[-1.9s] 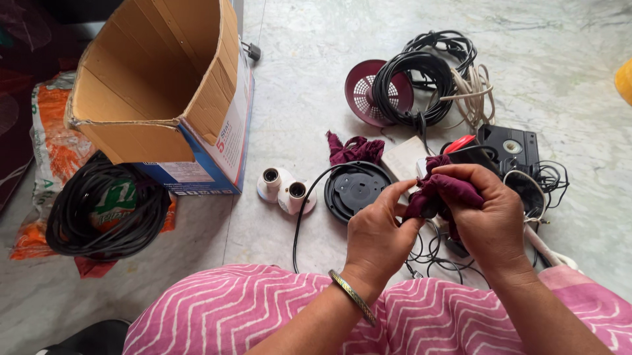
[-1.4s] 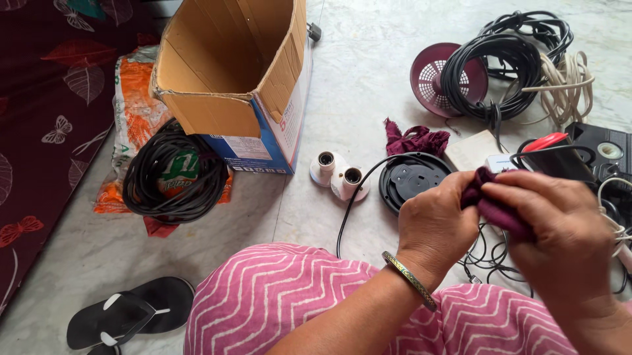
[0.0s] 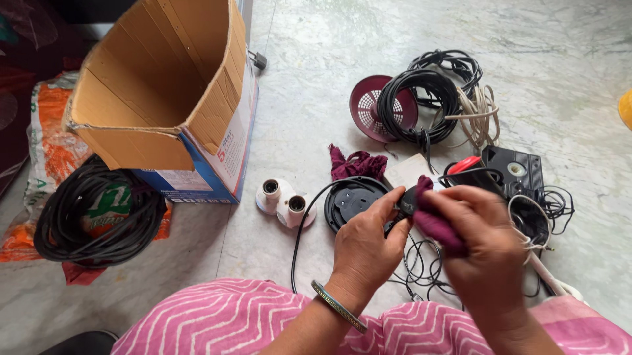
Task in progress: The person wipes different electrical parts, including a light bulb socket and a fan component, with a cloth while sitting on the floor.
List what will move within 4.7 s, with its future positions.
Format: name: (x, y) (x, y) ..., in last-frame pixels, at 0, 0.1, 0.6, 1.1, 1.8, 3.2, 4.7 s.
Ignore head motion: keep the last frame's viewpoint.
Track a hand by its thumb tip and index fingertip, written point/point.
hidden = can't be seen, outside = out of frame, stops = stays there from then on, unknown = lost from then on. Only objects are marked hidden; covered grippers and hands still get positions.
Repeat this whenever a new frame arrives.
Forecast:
maroon wiping cloth: (436, 219) (424, 214) (442, 215) (437, 217) (463, 215) (490, 224) (422, 207)
black power plug on cord: (409, 202) (400, 211) (413, 212) (405, 206) (429, 204) (356, 183) (406, 215)
left hand: (410, 219)/(400, 185) (406, 220)/(404, 189) (407, 222)/(418, 209) (401, 216)/(412, 216) (419, 223)/(421, 194) (349, 191)/(353, 175) (407, 225)/(407, 200)
right hand: (441, 228)/(434, 197) (426, 228)/(421, 203) (440, 215)/(431, 204) (440, 218)/(435, 195) (452, 205)/(440, 197) (529, 171)/(501, 180) (437, 221)/(431, 204)

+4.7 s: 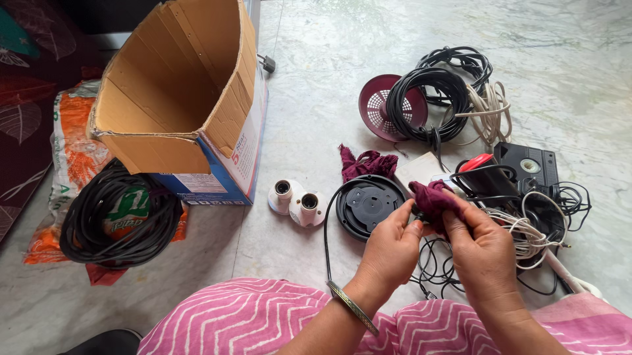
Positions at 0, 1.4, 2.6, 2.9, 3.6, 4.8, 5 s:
maroon wiping cloth: (433, 202) (407, 218) (415, 226) (429, 224) (417, 218) (429, 234) (446, 222)
black power plug on cord: (417, 210) (383, 208) (398, 227) (410, 227) (404, 226) (412, 211) (386, 203)
left hand: (418, 220)/(418, 196) (381, 197)/(418, 211) (393, 200)/(399, 234) (401, 203)/(401, 242) (391, 203)/(397, 250) (409, 206)/(423, 224) (402, 215)/(386, 183)
right hand: (447, 215)/(441, 198) (430, 222)/(426, 209) (439, 229)/(432, 220) (443, 224)/(431, 217) (433, 223)/(423, 202) (428, 237)/(427, 224) (460, 224)/(461, 204)

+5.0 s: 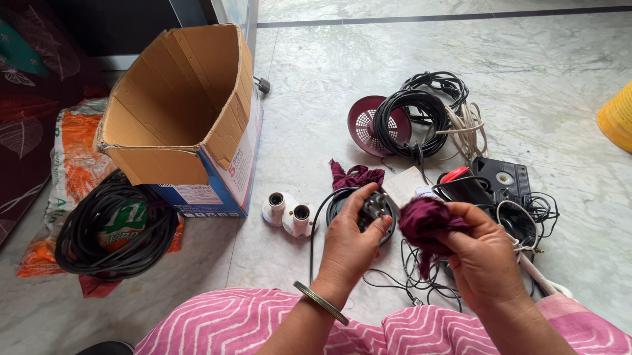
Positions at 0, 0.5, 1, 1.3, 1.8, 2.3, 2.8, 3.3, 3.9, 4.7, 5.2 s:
maroon wiping cloth: (427, 225) (422, 239) (385, 252) (384, 257) (415, 242) (439, 218) (383, 281) (396, 266) (414, 263) (436, 259) (405, 256)
round black kettle base: (359, 215) (359, 215) (359, 215) (363, 207) (372, 196) (335, 191) (339, 177) (330, 177) (336, 185) (364, 192) (367, 177)
black power plug on cord: (373, 208) (356, 197) (335, 189) (341, 190) (374, 179) (353, 170) (367, 154) (368, 145) (363, 136) hidden hidden
left hand: (388, 219)/(373, 190) (374, 210)/(336, 171) (344, 190)/(320, 178) (351, 192)/(328, 179) (330, 162)/(333, 162) (328, 196)/(331, 195) (343, 193)/(341, 178) (309, 168)/(328, 176) (338, 187)/(338, 182) (347, 202)/(352, 195) (364, 187)/(354, 175)
right hand: (439, 227)/(439, 209) (435, 231)/(431, 218) (395, 230)/(398, 234) (383, 233)/(382, 230) (407, 208)/(404, 209) (445, 191)/(433, 185) (356, 230)/(397, 199) (369, 222)/(365, 204) (393, 220)/(358, 205) (408, 202)/(412, 199) (400, 195)/(393, 208)

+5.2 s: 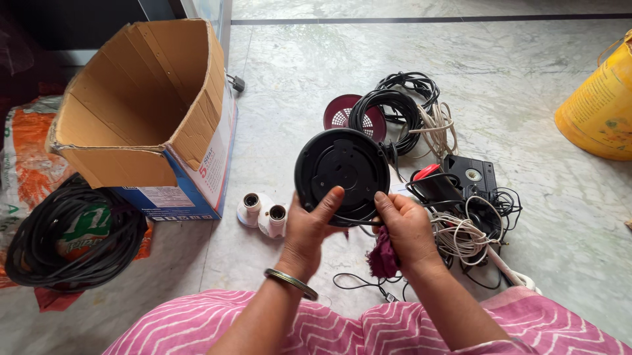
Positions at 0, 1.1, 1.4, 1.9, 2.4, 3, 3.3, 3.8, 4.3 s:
maroon wiping cloth: (383, 254) (420, 262) (406, 251) (424, 259) (373, 267) (412, 263) (413, 265) (392, 270) (407, 251)
round black kettle base: (342, 177) (352, 184) (359, 186) (341, 195) (345, 180) (334, 182) (347, 187) (354, 172) (352, 175)
left hand: (341, 188)/(332, 175) (349, 221)/(341, 186) (348, 219)/(348, 190) (313, 208)/(321, 191) (345, 187)/(340, 178) (318, 181)/(313, 169) (342, 195)/(332, 174) (341, 201)/(326, 166) (332, 201)/(325, 160)
right hand: (378, 194)/(371, 207) (379, 233)/(397, 227) (371, 223)/(385, 212) (376, 230)/(385, 161) (350, 213)/(348, 217) (368, 224)/(387, 224) (363, 236)/(371, 239) (351, 224)/(359, 237) (361, 221)/(397, 173)

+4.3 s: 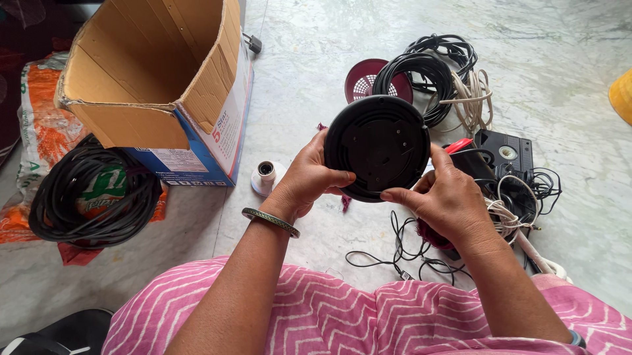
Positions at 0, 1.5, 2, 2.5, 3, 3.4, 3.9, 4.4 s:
maroon wiping cloth: (433, 235) (453, 241) (424, 251) (415, 251) (437, 245) (446, 246) (437, 239) (438, 229)
round black kettle base: (377, 149) (371, 156) (353, 169) (374, 151) (371, 136) (355, 134) (357, 149) (364, 157)
left hand: (354, 178)/(347, 132) (352, 163)/(343, 128) (340, 157)/(334, 131) (355, 180)/(338, 136) (361, 171)/(348, 138) (348, 163)/(327, 127) (350, 173)/(330, 132) (344, 190)/(346, 141)
right hand: (384, 200)/(427, 149) (391, 201)/(416, 157) (371, 213)/(377, 188) (370, 200)/(401, 184) (387, 184)/(405, 173) (393, 194)/(396, 210) (392, 189)/(410, 190) (388, 193)/(412, 175)

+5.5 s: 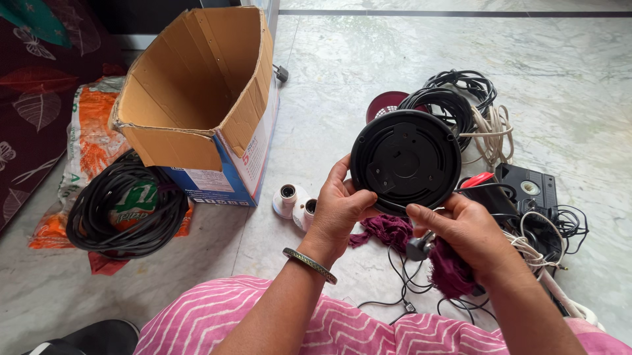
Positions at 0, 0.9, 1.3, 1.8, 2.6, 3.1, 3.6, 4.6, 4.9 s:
maroon wiping cloth: (451, 271) (458, 263) (433, 260) (439, 273) (476, 271) (476, 274) (502, 289) (469, 265) (468, 265)
round black kettle base: (406, 163) (420, 161) (417, 155) (412, 153) (402, 159) (401, 173) (404, 181) (400, 190) (409, 201)
black power plug on cord: (420, 247) hidden hidden hidden hidden hidden hidden (460, 207) (463, 202)
left hand: (374, 194)/(360, 152) (380, 191)/(377, 150) (389, 194)/(374, 157) (391, 190)/(375, 155) (376, 187)/(364, 153) (395, 205)/(373, 168) (387, 216)/(352, 144) (397, 227)/(391, 185) (411, 237)/(407, 211)
right hand: (413, 209)/(416, 214) (418, 214)/(419, 211) (404, 211)/(411, 200) (411, 210)/(413, 216) (423, 223)/(444, 218) (421, 224)/(452, 204) (435, 248)/(462, 246) (439, 218)/(463, 197) (439, 214)/(467, 188)

